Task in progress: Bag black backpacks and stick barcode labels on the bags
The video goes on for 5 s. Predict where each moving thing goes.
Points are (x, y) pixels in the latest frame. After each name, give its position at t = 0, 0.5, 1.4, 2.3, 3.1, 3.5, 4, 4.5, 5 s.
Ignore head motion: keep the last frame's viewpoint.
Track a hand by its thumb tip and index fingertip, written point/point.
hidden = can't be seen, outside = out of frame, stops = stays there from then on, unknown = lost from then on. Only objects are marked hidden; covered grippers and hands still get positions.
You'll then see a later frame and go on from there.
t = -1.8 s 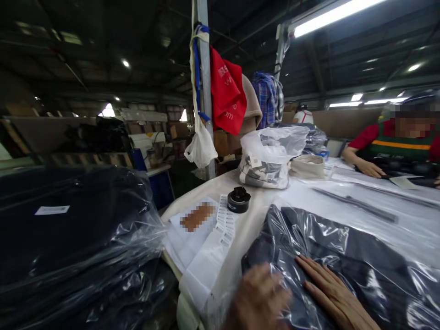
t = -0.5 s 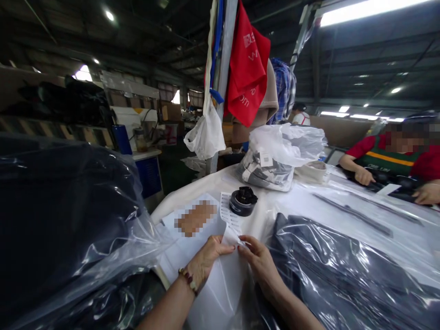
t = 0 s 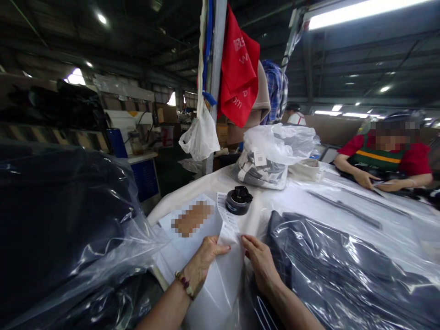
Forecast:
strip of barcode labels on white backing: (228, 243) (233, 243) (234, 240) (229, 239) (223, 230) (224, 228) stops
left hand: (234, 250)/(237, 242) (235, 254)/(237, 245) (235, 229)/(232, 232) unknown
right hand: (240, 236)/(236, 238) (247, 237)/(241, 236) (249, 236)/(244, 234) (239, 250)/(236, 241) (231, 240)/(234, 236) (232, 238)/(236, 236) (234, 236)/(237, 237) stops

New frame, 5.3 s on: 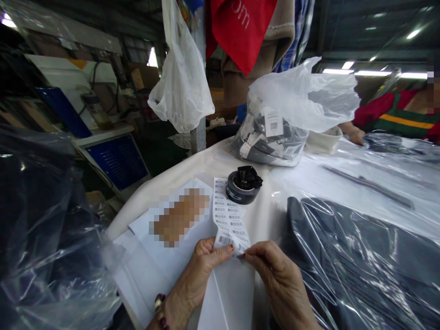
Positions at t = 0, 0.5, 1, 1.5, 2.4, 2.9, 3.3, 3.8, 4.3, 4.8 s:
strip of barcode labels on white backing: (230, 246) (228, 247) (229, 249) (226, 251) (227, 248) (231, 235) (232, 235) (231, 235) (231, 236) (231, 241)
left hand: (238, 247)/(242, 239) (234, 244)/(238, 237) (233, 243)/(239, 238) (228, 240)/(236, 234) (225, 238)/(224, 230) (237, 261)/(240, 262) (233, 254)/(234, 266) (234, 264)/(238, 268) (234, 254)/(238, 268) (232, 257)/(238, 268)
right hand: (248, 254)/(247, 261) (245, 255)/(244, 253) (250, 252)/(246, 240) (249, 264)/(245, 245) (245, 256)/(251, 248) (247, 258)/(249, 250) (247, 259)/(246, 249) (244, 258)/(241, 253) (242, 257)/(241, 254) (249, 254)/(248, 249)

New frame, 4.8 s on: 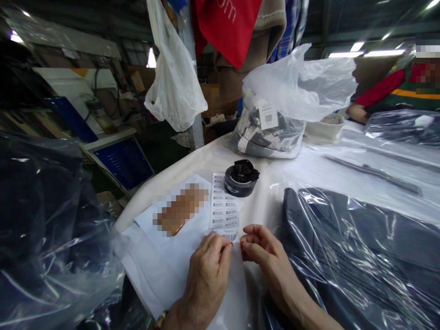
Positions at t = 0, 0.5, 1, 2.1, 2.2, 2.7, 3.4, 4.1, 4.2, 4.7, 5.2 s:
strip of barcode labels on white backing: (225, 229) (223, 233) (222, 234) stops
single white barcode sticker: hidden hidden hidden hidden hidden hidden hidden hidden hidden (211, 242) (205, 261)
left hand: (226, 243)/(232, 253) (232, 254)/(239, 254) (230, 257)/(238, 254) (227, 259)/(236, 256) (227, 259)/(235, 256) (227, 262)/(234, 257) (223, 260)/(231, 257) (222, 260)/(229, 258) (222, 258)/(229, 257) (212, 248)/(212, 249) (196, 255)/(200, 263)
right hand: (240, 240)/(242, 236) (236, 237)/(242, 250) (236, 238)/(241, 251) (234, 240)/(238, 254) (232, 240)/(236, 254) (230, 242)/(235, 257) (231, 244)/(236, 257) (229, 243)/(239, 259) (230, 242)/(239, 258) (231, 241)/(238, 256) (238, 235)/(242, 242)

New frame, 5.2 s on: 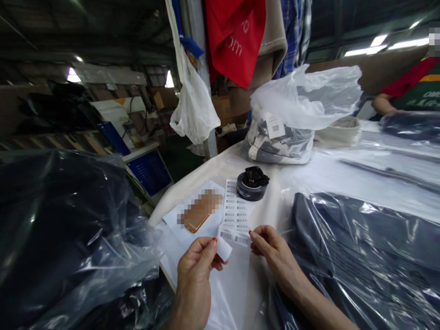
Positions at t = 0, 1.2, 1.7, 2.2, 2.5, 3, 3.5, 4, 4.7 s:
strip of barcode labels on white backing: (235, 238) (225, 227) stops
single white barcode sticker: (223, 248) hidden outside outside (439, 262) (431, 267) (421, 267) (414, 266) (412, 268)

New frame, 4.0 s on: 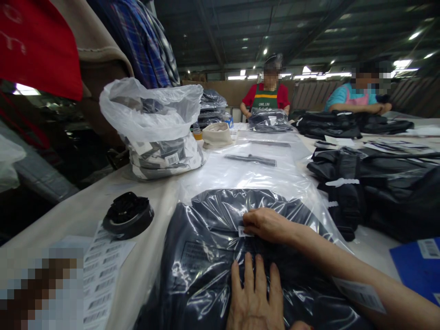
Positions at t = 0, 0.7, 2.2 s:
right hand: (245, 230)/(248, 232) (248, 235)/(251, 232) (250, 233)/(257, 231)

